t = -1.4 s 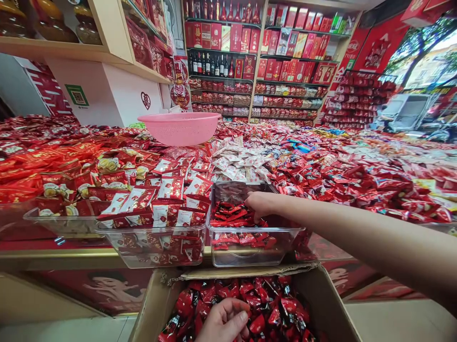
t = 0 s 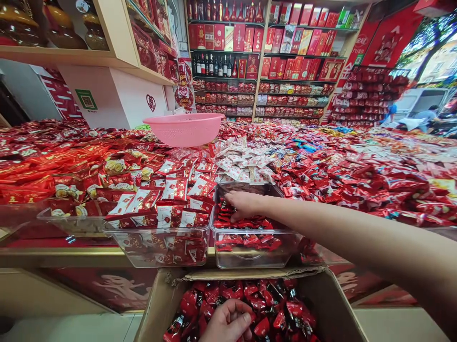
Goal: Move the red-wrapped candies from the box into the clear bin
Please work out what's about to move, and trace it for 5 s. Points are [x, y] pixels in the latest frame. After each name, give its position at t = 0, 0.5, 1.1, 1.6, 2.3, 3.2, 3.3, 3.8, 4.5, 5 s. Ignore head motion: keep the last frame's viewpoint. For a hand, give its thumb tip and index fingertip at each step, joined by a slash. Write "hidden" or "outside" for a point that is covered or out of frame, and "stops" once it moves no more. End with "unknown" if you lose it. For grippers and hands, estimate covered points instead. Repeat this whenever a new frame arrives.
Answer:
red-wrapped candy: hidden hidden hidden [241, 323] [258, 296] [266, 210] [259, 215] hidden hidden hidden
red-wrapped candy: hidden hidden hidden hidden [231, 321] [230, 309] [229, 305] [236, 312] [253, 319] [265, 327]
left hand: [250, 313]/[249, 313] [252, 317]/[250, 317] [248, 309]/[247, 310] [237, 288]/[249, 292] [235, 298]/[239, 288] [233, 328]/[237, 297] [232, 331]/[237, 296] [244, 323]/[241, 295] [250, 313]/[248, 288] outside/[251, 296]
right hand: [231, 220]/[226, 205] [227, 219]/[222, 206] [228, 207]/[230, 199] outside/[250, 336] [286, 320]/[272, 307] [272, 215]/[267, 217] [270, 220]/[266, 220] [262, 236]/[261, 231] outside outside/[264, 324]

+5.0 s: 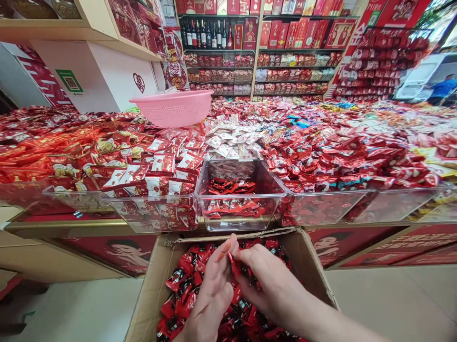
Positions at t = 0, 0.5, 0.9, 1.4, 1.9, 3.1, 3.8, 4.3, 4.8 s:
red-wrapped candy: [233, 264] [251, 183] hidden hidden hidden hidden hidden hidden hidden
red-wrapped candy: hidden hidden hidden hidden hidden [240, 270] [247, 262] [252, 260] [237, 276]
left hand: [227, 280]/[225, 245] [227, 296]/[235, 289] [226, 296]/[233, 291] [225, 298]/[233, 292] [223, 295]/[230, 291] [246, 271]/[247, 266] [240, 258]/[238, 263] [243, 263]/[242, 270] [246, 271]/[240, 278]
right hand: [246, 275]/[233, 261] [261, 183]/[256, 188] [256, 197]/[258, 199] [244, 199]/[251, 199] unknown

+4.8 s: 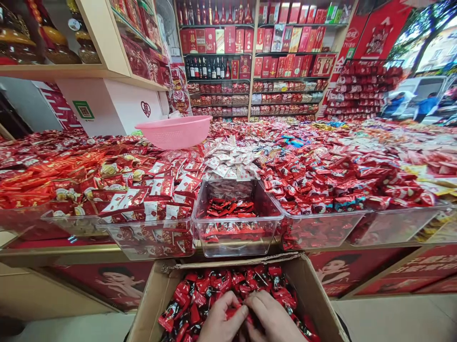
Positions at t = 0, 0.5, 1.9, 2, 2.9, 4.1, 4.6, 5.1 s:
red-wrapped candy: [239, 312] [244, 194] hidden hidden hidden hidden hidden hidden
red-wrapped candy: hidden hidden hidden hidden [212, 299] [224, 298] [232, 296] [228, 296]
left hand: [248, 305]/[242, 314] [234, 295]/[231, 296] [233, 302]/[230, 302] [233, 301]/[231, 302] unknown
right hand: [253, 320]/[244, 309] [247, 203]/[241, 198] [210, 212]/[212, 207] [209, 213]/[211, 206] [219, 316]/[216, 299] [235, 320]/[230, 307] [241, 310]/[234, 295] [236, 325]/[229, 308]

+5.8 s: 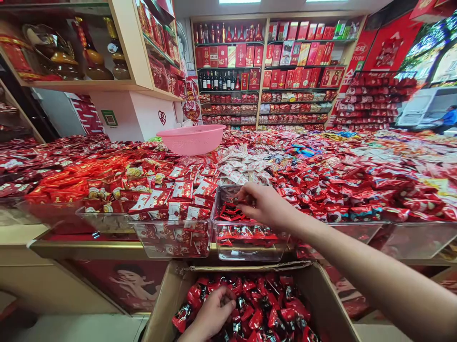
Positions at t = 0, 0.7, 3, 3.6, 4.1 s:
left hand: [235, 301]/[235, 301] [235, 303]/[236, 301] [248, 325]/[251, 306] [244, 290]/[240, 294] [242, 291]/[236, 293]
right hand: [243, 210]/[241, 205] [234, 239]/[236, 231] unknown

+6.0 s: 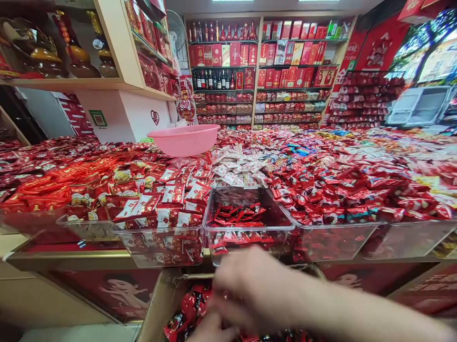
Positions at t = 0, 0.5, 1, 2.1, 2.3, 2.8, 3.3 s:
red-wrapped candy: hidden hidden hidden [238, 310] [241, 319] [253, 302] [242, 192]
right hand: [215, 293]/[223, 288] [258, 322]/[253, 322] [248, 312]/[246, 306] [255, 314]/[243, 308] [248, 329]/[241, 318] [261, 304]/[251, 306] [244, 191]/[244, 191]

